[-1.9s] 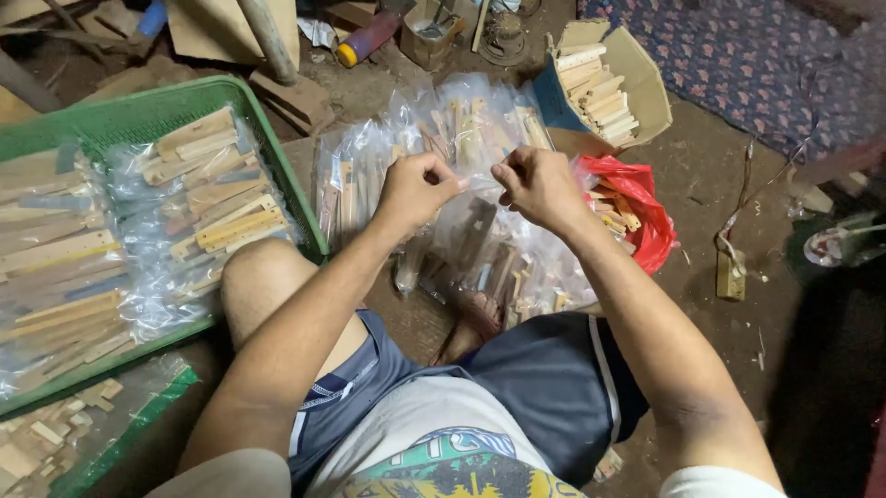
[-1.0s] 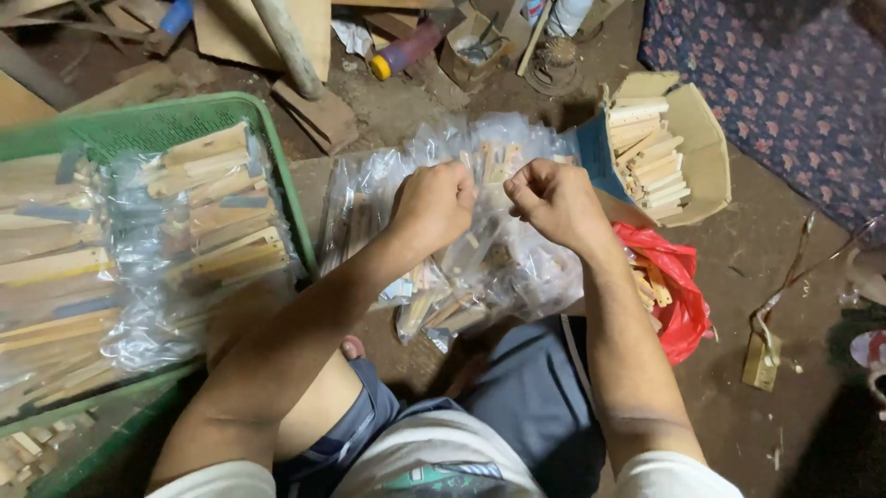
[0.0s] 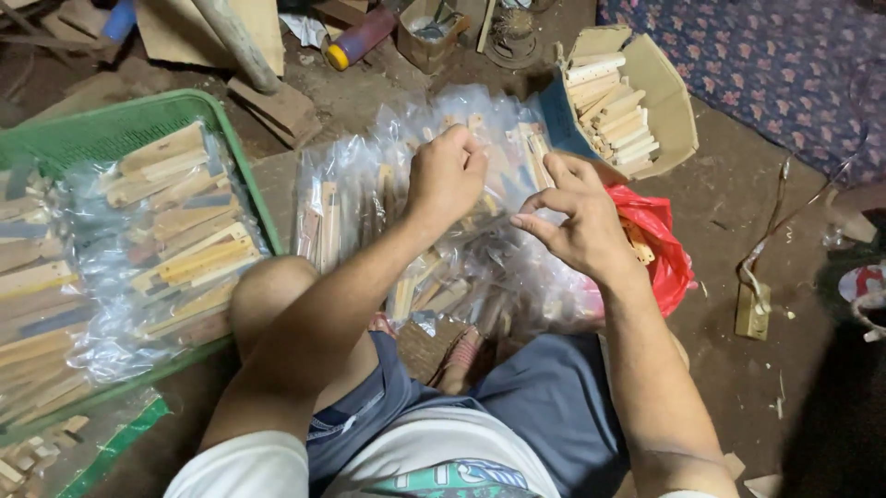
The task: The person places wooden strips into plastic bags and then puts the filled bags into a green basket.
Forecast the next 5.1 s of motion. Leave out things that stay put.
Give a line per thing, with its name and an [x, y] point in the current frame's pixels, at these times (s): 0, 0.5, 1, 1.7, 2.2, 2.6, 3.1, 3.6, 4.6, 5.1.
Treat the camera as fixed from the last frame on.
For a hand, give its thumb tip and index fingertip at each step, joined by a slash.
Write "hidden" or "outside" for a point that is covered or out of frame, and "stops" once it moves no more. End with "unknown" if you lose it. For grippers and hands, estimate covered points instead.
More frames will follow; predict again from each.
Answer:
clear plastic bag of wooden strips: [491, 201] [470, 205] [493, 190] [472, 188] [470, 200] [477, 194] [460, 201] [451, 206] [464, 197] [463, 196]
red plastic bag of strips: [648, 252] [648, 252] [648, 252] [648, 252] [648, 252] [648, 252] [648, 252] [648, 252] [624, 248] [636, 250]
wooden strip with holes: hidden hidden hidden hidden hidden hidden [643, 165] [462, 176] hidden hidden
left hand: [482, 156]/[478, 159] [467, 158]/[466, 155] [455, 168]/[455, 169] [458, 169]/[464, 170] [460, 167]/[463, 166] [463, 162]/[462, 169] [457, 160]/[456, 170] [448, 163]/[445, 170] [448, 167]/[447, 170] [440, 168]/[441, 167]
right hand: [514, 221]/[526, 215] [498, 212]/[507, 208] [552, 162]/[559, 162] [588, 131]/[594, 146] [654, 186]/[664, 199] [606, 269]/[613, 274] [653, 174]/[659, 160] [476, 206]/[459, 179] [657, 257]/[688, 255] [703, 285]/[705, 285]

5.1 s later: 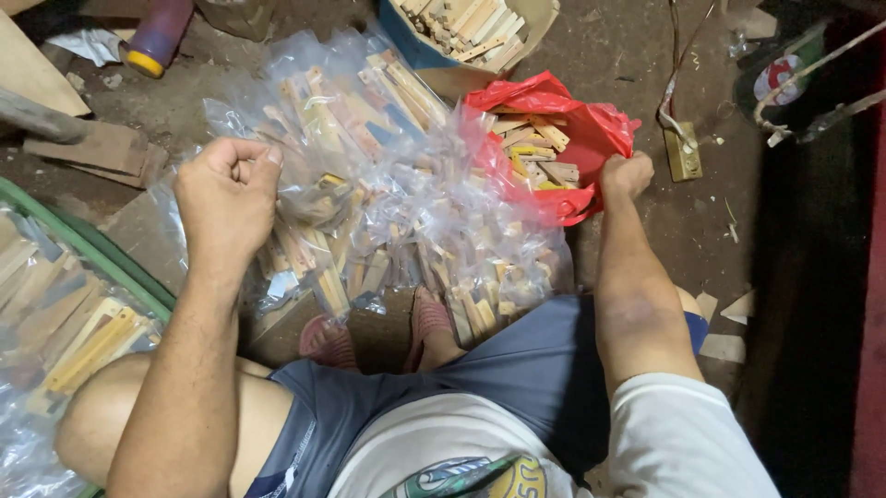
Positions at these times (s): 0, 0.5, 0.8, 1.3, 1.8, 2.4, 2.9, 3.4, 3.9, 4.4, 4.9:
clear plastic bag of wooden strips: [313, 180] [313, 184] [312, 185] [311, 188] [295, 202] [282, 204] [305, 178] [314, 127] [318, 130] [311, 159] [339, 89]
yellow strip: [518, 163] [518, 163] [518, 163] [507, 157] [497, 67] [107, 255] hidden hidden hidden hidden hidden
pale wooden strip: hidden hidden hidden hidden hidden hidden hidden [476, 2] outside [315, 122] hidden
left hand: [268, 159]/[270, 157] [269, 159]/[270, 157] [265, 165]/[267, 161] [264, 167]/[267, 164] [263, 166]/[266, 169] [237, 164]/[246, 169] [277, 150]/[278, 147] [293, 108]/[300, 106] [291, 97]/[297, 108] [297, 98]/[301, 97] [309, 38]/[320, 41]
right hand: [621, 156]/[624, 154] [538, 145]/[564, 130] [463, 194]/[479, 169] [507, 169]/[518, 168] [559, 98]/[562, 101] [288, 193]/[276, 169] [483, 36]/[479, 31] [453, 13]/[476, 29] outside [314, 141]/[297, 124] [470, 11]/outside

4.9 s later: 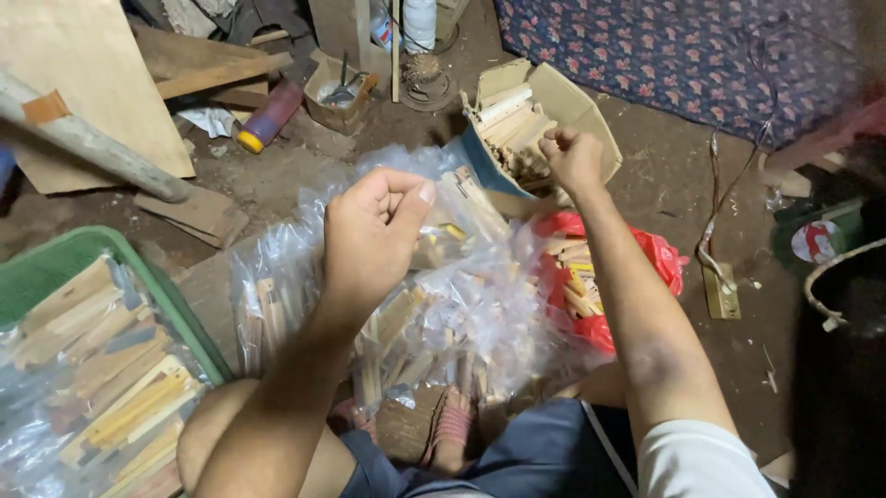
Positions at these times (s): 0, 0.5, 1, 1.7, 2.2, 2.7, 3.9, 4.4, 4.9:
clear plastic bag of wooden strips: [440, 232] [444, 221] [435, 211] [423, 227] [436, 225] [331, 232] [207, 393] outside [114, 402]
yellow strip: hidden hidden hidden hidden hidden [335, 304] [233, 459] [59, 476] [138, 406]
pale wooden strip with holes: hidden hidden [562, 139] [423, 206] hidden hidden hidden hidden hidden
left hand: [425, 191]/[432, 192] [431, 196]/[433, 196] [414, 180]/[417, 186] [414, 184]/[420, 184] [417, 177]/[426, 178] [367, 402]/[330, 314] outside outside outside
right hand: [541, 146]/[547, 138] [485, 143]/[486, 134] [622, 136]/[637, 119] [420, 218]/[416, 205] [405, 287]/[438, 199] [353, 282]/[355, 284] [301, 437]/[292, 422] [138, 447]/[136, 421] [150, 376]/[161, 370]

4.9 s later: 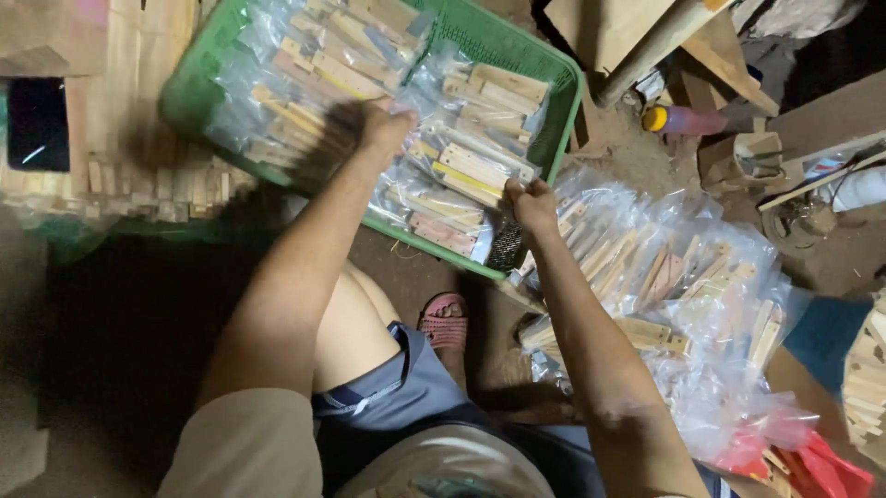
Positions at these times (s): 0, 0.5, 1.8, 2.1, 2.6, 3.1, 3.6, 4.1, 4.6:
clear plastic bag of wooden strips: [464, 163] [475, 149] [506, 153] stops
clear plastic bag of wooden strips: hidden hidden [608, 458] [607, 458] [758, 490] [786, 435] [770, 392] [778, 387] [815, 389]
yellow strip: [467, 180] [477, 156] [510, 161] stops
left hand: [413, 116]/[401, 102] [438, 114]/[427, 108] [695, 388]/[688, 370] [703, 396]/[692, 378] [769, 479]/[830, 457] [853, 417]/[849, 409] [806, 355]/[802, 354] [819, 349]/[809, 348] [841, 354]/[821, 332]
right hand: [511, 180]/[512, 183] [527, 165]/[524, 161] [633, 461]/[632, 475] [625, 454]/[629, 462] outside outside [852, 395]/[867, 390] [845, 401]/[849, 400] [876, 399]/outside

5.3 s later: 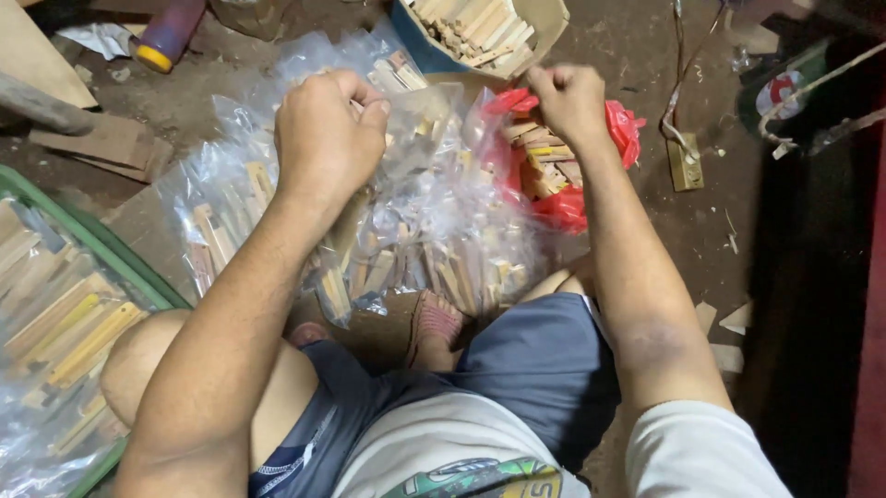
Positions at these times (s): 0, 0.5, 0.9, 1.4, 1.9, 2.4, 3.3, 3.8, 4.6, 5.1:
clear plastic bag of wooden strips: [408, 145] [430, 127] [430, 126] [411, 131] [412, 132] [433, 122] [426, 132] [415, 141] [414, 148] [404, 143]
yellowish wooden strip with holes: hidden hidden [563, 58] [439, 76] hidden hidden hidden hidden hidden hidden
tan wooden strip: hidden hidden hidden hidden hidden hidden [549, 148] [454, 88] hidden hidden
left hand: [373, 112]/[369, 120] [392, 92]/[394, 105] [409, 78]/[411, 90] [400, 78]/[402, 90] [402, 79]/[403, 92] [410, 85]/[418, 85] [391, 92]/[396, 102] [394, 96]/[402, 107] [396, 97]/[400, 112] [397, 83]/[407, 84]
right hand: [532, 81]/[536, 108] [565, 142]/[569, 145] [660, 35]/[671, 19] [469, 64]/[478, 51] [439, 132]/[419, 115] [453, 95]/[458, 91] [560, 143]/[561, 153] [523, 60]/[525, 40] [415, 150]/[427, 136] [422, 119]/[414, 107]

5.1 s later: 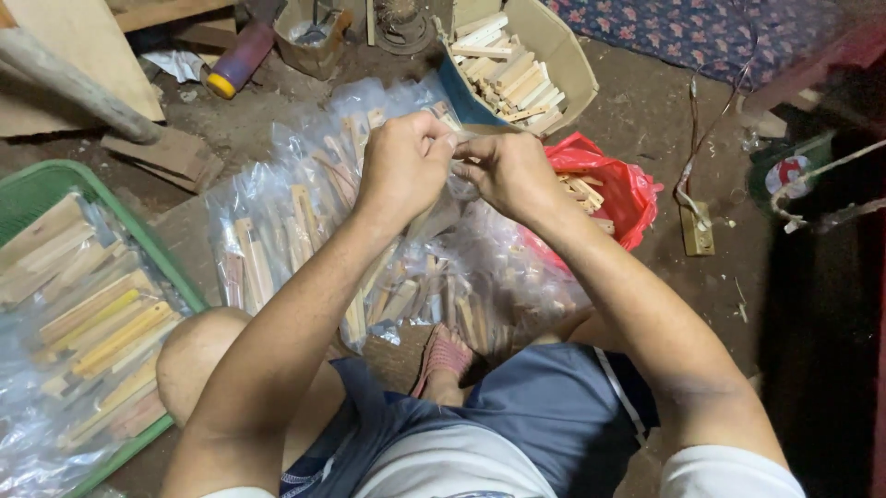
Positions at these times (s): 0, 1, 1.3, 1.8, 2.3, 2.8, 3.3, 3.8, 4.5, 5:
clear plastic bag of wooden strips: [446, 194] [446, 128] [443, 130] [437, 151] [451, 136] [455, 120] [447, 126] [447, 134] [426, 142] [390, 205]
short pale wooden strip with holes: hidden [529, 126] [551, 35] [449, 120] hidden hidden hidden hidden hidden hidden
pale wooden strip: hidden hidden hidden hidden hidden hidden [507, 74] [526, 32] [431, 130] hidden
left hand: [447, 142]/[456, 144] [428, 106]/[435, 103] [426, 104]/[428, 111] [426, 110]/[431, 114] [428, 113]/[435, 111] [429, 111]/[439, 112] [426, 113]/[436, 113] [422, 114]/[429, 113] [410, 106]/[418, 105] [354, 76]/[378, 71]
right hand: [463, 174]/[457, 163] [537, 129]/[538, 126] [592, 53]/[593, 52] [464, 136]/[467, 128] [551, 103]/[554, 92] [494, 95]/[512, 91] [492, 81]/[509, 62] [551, 7]/[551, 10] [437, 130]/[428, 122] [384, 265]/[375, 215]

